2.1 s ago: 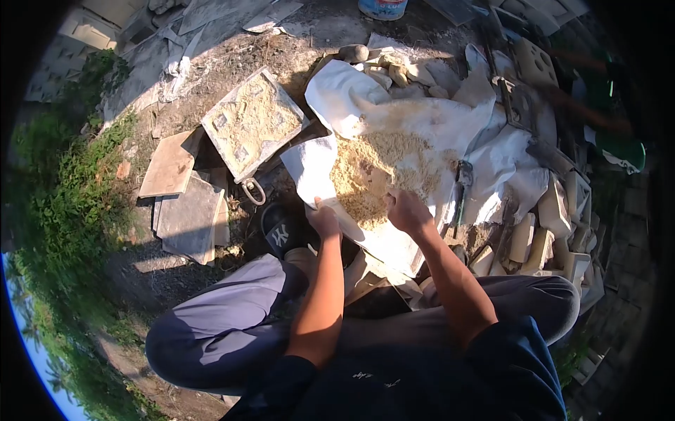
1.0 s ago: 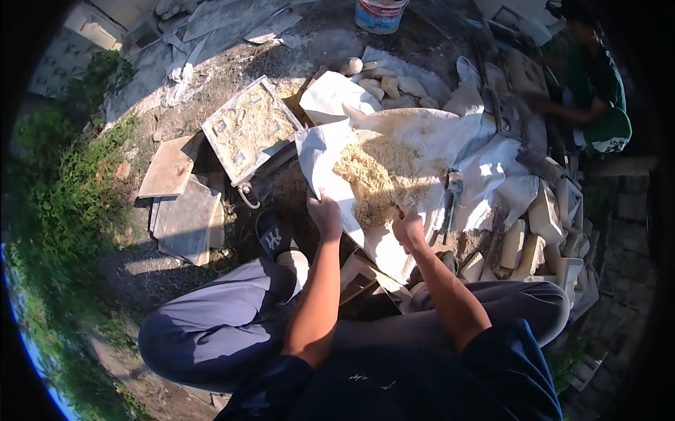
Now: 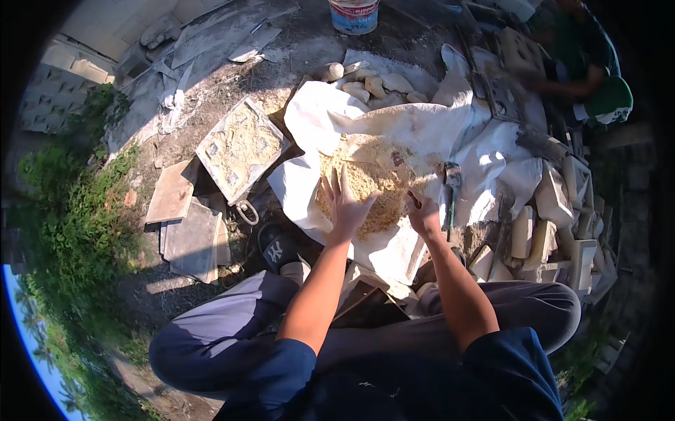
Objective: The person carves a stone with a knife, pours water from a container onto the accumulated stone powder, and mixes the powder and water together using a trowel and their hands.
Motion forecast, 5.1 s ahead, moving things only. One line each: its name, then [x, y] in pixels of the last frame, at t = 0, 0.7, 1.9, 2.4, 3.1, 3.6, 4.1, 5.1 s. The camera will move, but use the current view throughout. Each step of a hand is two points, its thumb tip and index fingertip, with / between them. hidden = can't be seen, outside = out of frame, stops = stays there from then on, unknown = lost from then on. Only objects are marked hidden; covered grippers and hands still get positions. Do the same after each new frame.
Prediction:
small metal trowel: [404, 177] [430, 178] [370, 185] [399, 171] [416, 185] [385, 200] [391, 195] [401, 194]
heap of damp yellowish stone powder: [364, 189] [377, 186] [372, 184] [369, 183] [374, 181] stops
left hand: [362, 188]/[346, 169] [363, 178]/[357, 174] [362, 188]/[358, 172] [340, 167]/[336, 176] [353, 167]/[344, 153] [359, 183]/[344, 174] [357, 175]/[345, 169] [352, 166]/[357, 172]
right hand: [407, 197]/[410, 189] [423, 199]/[427, 190] [381, 216]/[385, 200] [399, 200]/[404, 185] [414, 207]/[418, 201] [385, 214]/[387, 209] [391, 209]/[394, 196] [400, 207]/[404, 195]

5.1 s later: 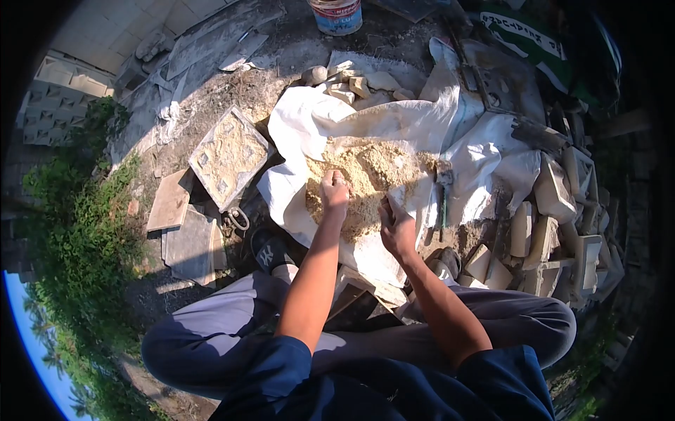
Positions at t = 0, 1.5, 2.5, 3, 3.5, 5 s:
small metal trowel: [384, 196] [383, 198] [383, 162] [351, 174] [350, 181] [379, 180]
white woven sack: [356, 177] [356, 177] [352, 178] [351, 176] [340, 184] [357, 177]
heap of damp yellowish stone powder: [360, 181] [359, 182] [339, 195] [335, 198] [336, 201] [346, 201]
left hand: [337, 169]/[342, 175] [350, 182]/[354, 179] [288, 195]/[270, 205] [271, 192]/[265, 199] [276, 196]/[267, 190] [335, 196]/[324, 181]
right hand: [383, 209]/[388, 197] [382, 210]/[388, 199] [383, 189]/[390, 177] [362, 202]/[365, 188] [362, 208]/[366, 192] [377, 211]/[384, 195]

